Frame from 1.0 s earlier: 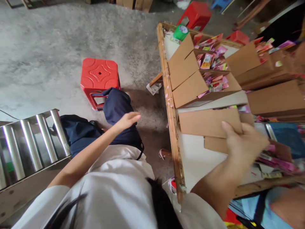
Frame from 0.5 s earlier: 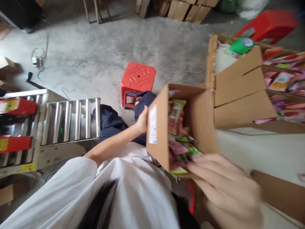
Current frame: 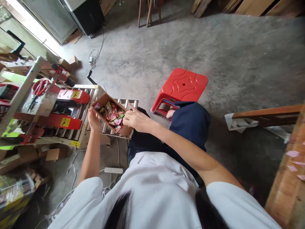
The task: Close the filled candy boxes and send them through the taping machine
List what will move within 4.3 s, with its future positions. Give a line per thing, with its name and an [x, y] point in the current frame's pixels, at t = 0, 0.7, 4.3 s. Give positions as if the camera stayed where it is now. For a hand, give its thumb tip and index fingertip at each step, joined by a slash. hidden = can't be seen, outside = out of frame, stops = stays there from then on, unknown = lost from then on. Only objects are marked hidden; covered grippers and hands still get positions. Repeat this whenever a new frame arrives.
left hand: [89, 106]/[95, 103] [103, 106]/[105, 100] [95, 100]/[95, 96]
right hand: [126, 126]/[125, 126] [113, 116]/[103, 114] [103, 101]/[100, 104]

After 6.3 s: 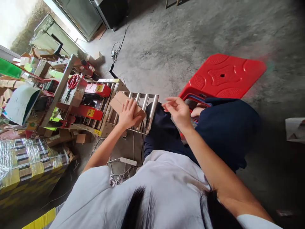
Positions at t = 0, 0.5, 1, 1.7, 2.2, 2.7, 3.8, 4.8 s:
cardboard candy box: [127, 108] [98, 100] hidden hidden hidden hidden hidden hidden
cardboard candy box: hidden hidden hidden hidden [277, 95] [130, 104] [135, 107] [136, 104]
left hand: [139, 116]/[135, 100] [131, 103]/[123, 91] [199, 115]/[193, 96] outside unknown
right hand: [165, 105]/[166, 101] [238, 129]/[235, 127] unknown

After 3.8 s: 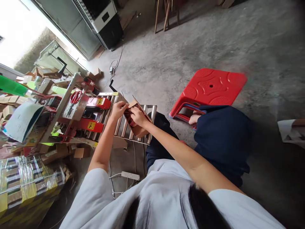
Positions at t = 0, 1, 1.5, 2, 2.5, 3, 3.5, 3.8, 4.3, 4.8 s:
cardboard candy box: hidden hidden hidden hidden hidden [267, 153] [132, 117] [131, 118] [138, 119] [136, 120]
left hand: [128, 104]/[124, 110] [150, 131]/[141, 114] unknown
right hand: [131, 114]/[126, 110] [144, 127]/[147, 105] [219, 117]/[225, 104] unknown

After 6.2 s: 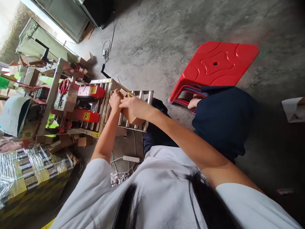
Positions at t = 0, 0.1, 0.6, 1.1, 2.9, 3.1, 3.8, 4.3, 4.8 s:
cardboard candy box: [132, 107] [134, 108] [130, 107] [97, 105] hidden hidden hidden hidden hidden
cardboard candy box: hidden hidden hidden hidden [231, 141] [138, 106] [126, 107] stops
left hand: [121, 94]/[120, 90] [121, 94]/[120, 89] [148, 120]/[138, 102] [105, 102]/[96, 96] unknown
right hand: [131, 103]/[123, 102] [131, 101]/[125, 91] [140, 104]/[139, 90] [201, 99]/[204, 90] [253, 206]/[229, 200] [166, 127]/[162, 130] [123, 114]/[123, 112] [121, 109]/[122, 110] [123, 111]/[120, 110]

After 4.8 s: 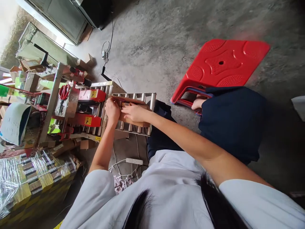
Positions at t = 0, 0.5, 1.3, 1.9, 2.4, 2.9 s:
left hand: [116, 100]/[116, 101] [115, 101]/[115, 101] [119, 110]/[120, 107] [118, 114]/[123, 109] [125, 109]/[125, 110] [126, 111]/[133, 105]
right hand: [125, 116]/[122, 114] [142, 107]/[139, 94] [147, 124]/[147, 123] [134, 116]/[134, 119] [132, 104]/[128, 105] [135, 107]/[131, 99]

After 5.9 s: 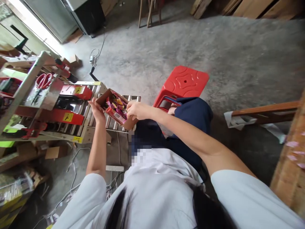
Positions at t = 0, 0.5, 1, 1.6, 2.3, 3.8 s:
left hand: [91, 96]/[98, 92] [104, 101]/[106, 102] [110, 97]/[109, 96] [113, 99]/[115, 96] [121, 103]/[123, 105] [137, 108]/[133, 93]
right hand: [133, 117]/[129, 119] [112, 115]/[110, 105] [119, 107]/[111, 110] [119, 108]/[116, 105] [128, 108]/[126, 95] [204, 138]/[202, 131]

